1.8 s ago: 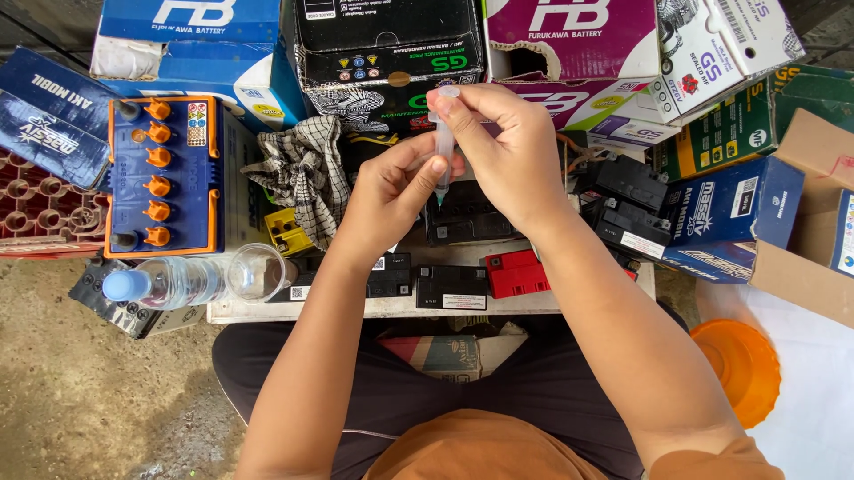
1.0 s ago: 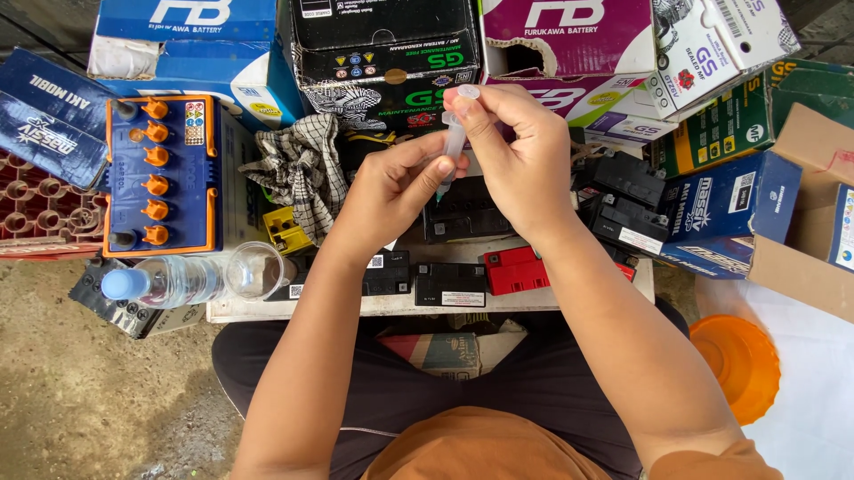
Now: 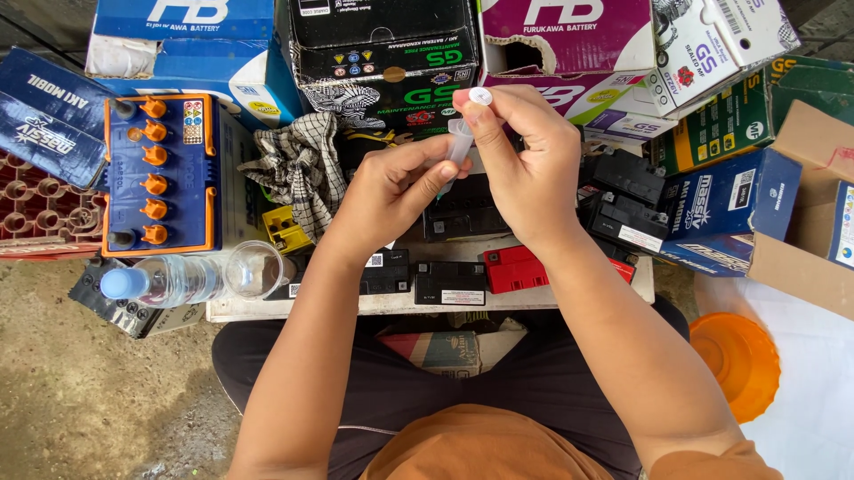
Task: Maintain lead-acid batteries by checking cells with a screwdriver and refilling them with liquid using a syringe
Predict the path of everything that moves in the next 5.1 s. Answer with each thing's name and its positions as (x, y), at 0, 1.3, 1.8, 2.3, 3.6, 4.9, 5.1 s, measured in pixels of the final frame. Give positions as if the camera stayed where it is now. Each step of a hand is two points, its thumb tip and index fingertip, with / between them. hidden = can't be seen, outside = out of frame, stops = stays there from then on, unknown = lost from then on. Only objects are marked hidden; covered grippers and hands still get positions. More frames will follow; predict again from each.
clear plastic syringe: (459, 147) (462, 157) (470, 163) (470, 161) (472, 160) stops
left hand: (453, 171)/(465, 150) (452, 182)/(461, 153) (454, 183)/(471, 155) (456, 181)/(472, 159) (459, 188)/(473, 161) stops
right hand: (468, 110)/(462, 96) (471, 129)/(463, 117) (493, 141)/(478, 130) (486, 132)/(475, 120) (495, 126)/(491, 111) (504, 120)/(500, 108) (507, 121)/(501, 107)

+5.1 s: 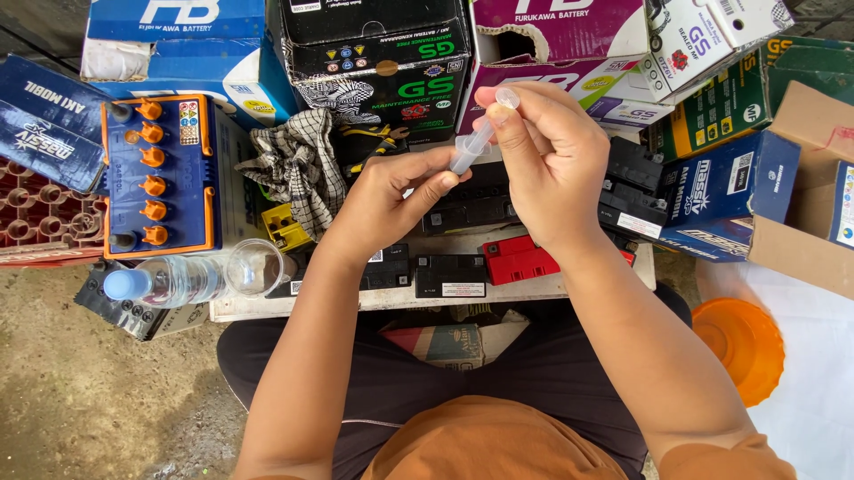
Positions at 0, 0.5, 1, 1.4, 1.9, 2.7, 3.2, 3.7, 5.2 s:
clear plastic syringe: (467, 152) (469, 152) (472, 153) (472, 152) (471, 151) (471, 150) (472, 149) (477, 146) (624, 379)
left hand: (452, 181)/(466, 154) (453, 182)/(467, 155) (454, 183)/(466, 155) (454, 183)/(465, 157) (453, 183)/(465, 155) (451, 183)/(463, 158) (452, 182)/(463, 159) (455, 178)/(468, 155) (613, 346)/(650, 345)
right hand: (495, 109)/(487, 95) (496, 110)/(493, 94) (500, 109)/(495, 95) (502, 107)/(497, 92) (504, 105)/(503, 85) (505, 99)/(499, 81) (509, 96)/(502, 79) (520, 94)/(509, 72) (597, 474)/(609, 350)

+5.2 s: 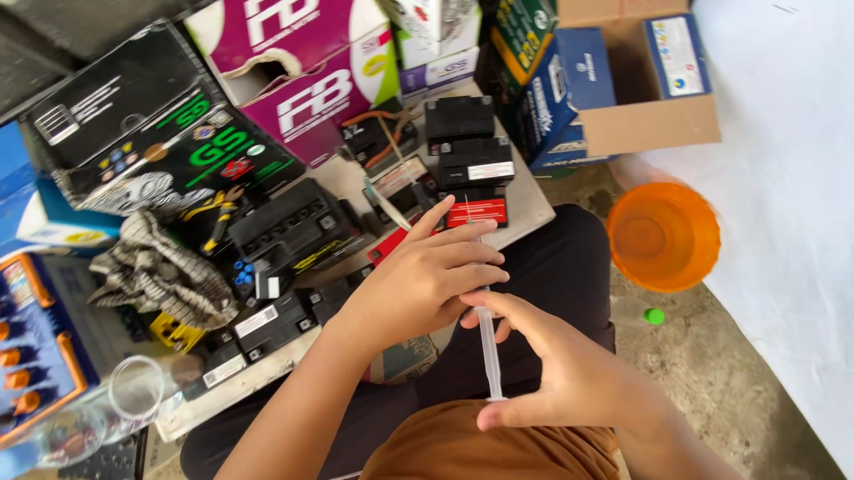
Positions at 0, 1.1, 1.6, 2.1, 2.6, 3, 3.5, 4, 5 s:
clear plastic syringe: (486, 324) (600, 261) (605, 258) (607, 259) (609, 260) (610, 260) (607, 257) (570, 260) (258, 179)
left hand: (475, 296)/(498, 280) (574, 276)/(590, 259) (576, 284)/(592, 267) (574, 285)/(590, 269) (577, 286)/(592, 269) (580, 283)/(594, 264) (573, 283)/(586, 263) (524, 308)/(537, 281) (275, 300)/(248, 279)
right hand: (481, 428)/(463, 304) (559, 270)/(596, 249) (563, 266)/(592, 251) (568, 264)/(590, 252) (571, 264)/(589, 252) (571, 265)/(584, 256) (574, 269)/(581, 260) (560, 290)/(575, 265) (275, 149)/(252, 137)

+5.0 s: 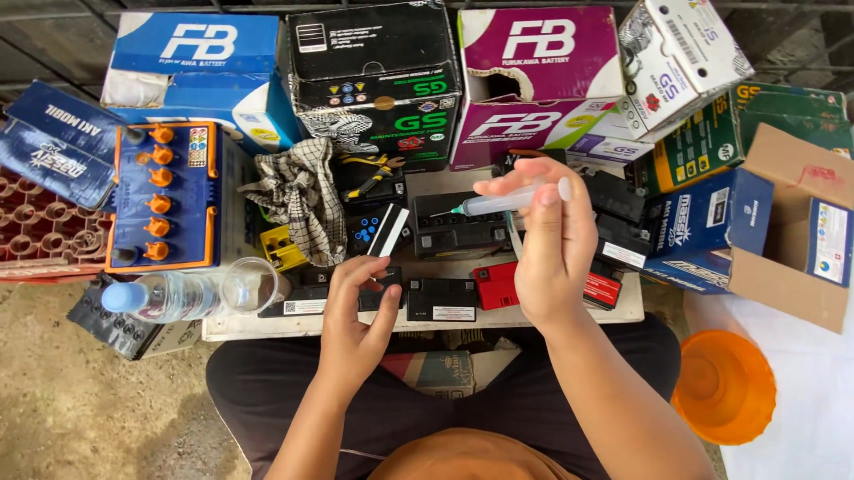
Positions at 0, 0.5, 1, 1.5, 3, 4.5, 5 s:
clear plastic syringe: (504, 201) (466, 206) (456, 207) (442, 206) (432, 195) (384, 167) (376, 182)
left hand: (399, 291)/(387, 261) (399, 272)/(393, 241) (409, 272)/(404, 241) (405, 267)/(401, 238) (396, 230)/(390, 197) (386, 201)/(356, 156) (388, 204)/(361, 159)
right hand: (546, 190)/(520, 164) (502, 193)/(470, 177) (478, 198)/(449, 181) (459, 192)/(433, 174) (442, 185)/(416, 162) (381, 159)/(356, 144) (372, 178)/(345, 164)

